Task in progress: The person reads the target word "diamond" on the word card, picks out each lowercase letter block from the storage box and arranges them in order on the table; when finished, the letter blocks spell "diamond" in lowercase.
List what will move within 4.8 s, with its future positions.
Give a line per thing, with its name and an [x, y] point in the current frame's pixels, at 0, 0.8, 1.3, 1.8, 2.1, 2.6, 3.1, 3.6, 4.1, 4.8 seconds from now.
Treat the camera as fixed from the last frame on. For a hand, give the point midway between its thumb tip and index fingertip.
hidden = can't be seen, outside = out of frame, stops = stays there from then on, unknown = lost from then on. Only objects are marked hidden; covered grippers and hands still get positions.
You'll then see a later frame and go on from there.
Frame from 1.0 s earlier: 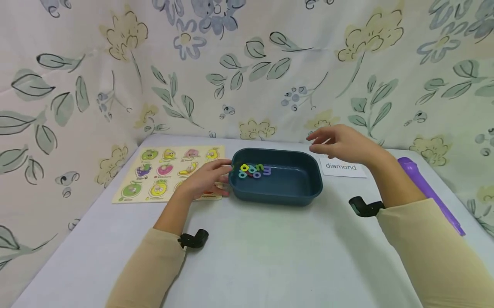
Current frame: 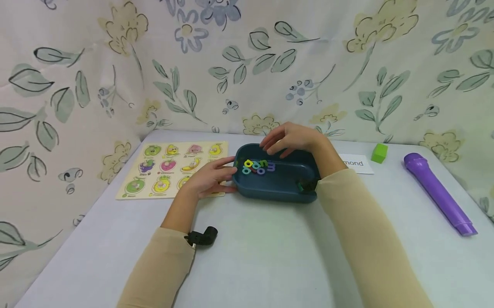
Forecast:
teal letter d block: [260, 170] [260, 170] [258, 171] [259, 174] [258, 174] [259, 175] [257, 170] [259, 166] [263, 160] [273, 156]
right hand: [264, 148] [256, 160] [257, 167] [259, 175] [259, 176] [259, 177] [256, 170] [260, 166] [264, 160] [272, 157]

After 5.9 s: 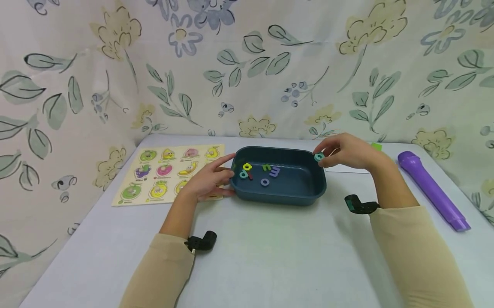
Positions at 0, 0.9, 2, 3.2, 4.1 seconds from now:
teal letter d block: [319, 157] [343, 178] [331, 187] stops
right hand: [316, 159] [341, 182] [329, 191] [335, 186] [329, 151]

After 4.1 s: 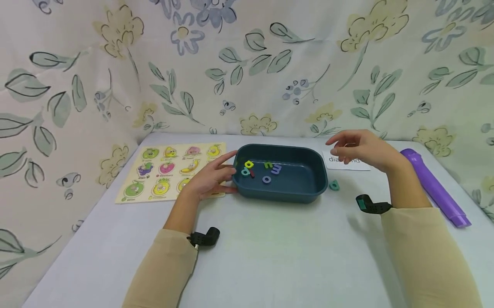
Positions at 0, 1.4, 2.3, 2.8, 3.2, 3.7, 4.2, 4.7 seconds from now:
right hand: [330, 148] [270, 145] [256, 163] [255, 170] [254, 173] [253, 175] [256, 178] [257, 179]

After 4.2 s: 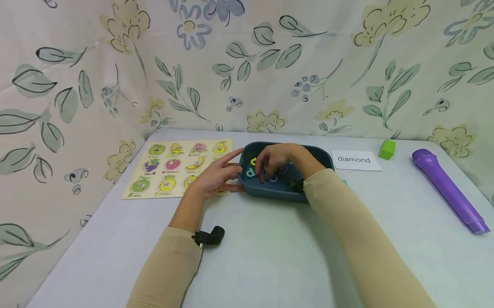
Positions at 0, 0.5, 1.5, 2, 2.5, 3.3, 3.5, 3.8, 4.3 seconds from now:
dark red letter i block: [262, 179] [261, 179] [269, 158] [280, 145] [299, 146] [331, 156] [338, 160] [350, 166] [360, 171]
right hand: [262, 176] [263, 178] [270, 156] [280, 140] [302, 140] [332, 149] [339, 155] [351, 160] [362, 166]

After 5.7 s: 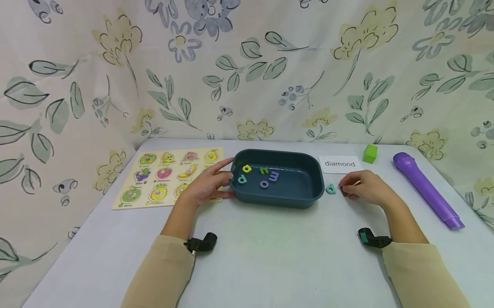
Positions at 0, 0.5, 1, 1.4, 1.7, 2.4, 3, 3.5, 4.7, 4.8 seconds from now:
right hand: [342, 189] [345, 194] [340, 191] [338, 190] [338, 190] [342, 181] [325, 155] [309, 145] [258, 152] [256, 154]

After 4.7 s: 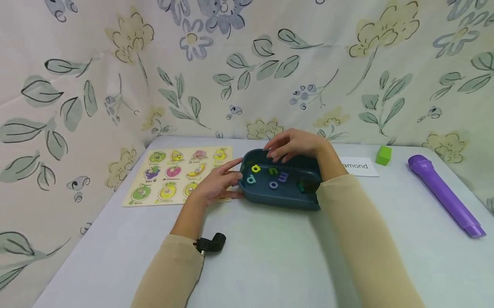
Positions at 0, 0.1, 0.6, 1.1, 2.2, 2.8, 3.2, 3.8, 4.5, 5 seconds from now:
yellow letter a block: [255, 169] [255, 169] [255, 169] [255, 169] [261, 176] [261, 167] [269, 158] [284, 150] [316, 152] [336, 161]
right hand: [268, 152] [266, 154] [262, 165] [259, 169] [262, 177] [262, 168] [270, 159] [285, 151] [316, 154] [337, 163]

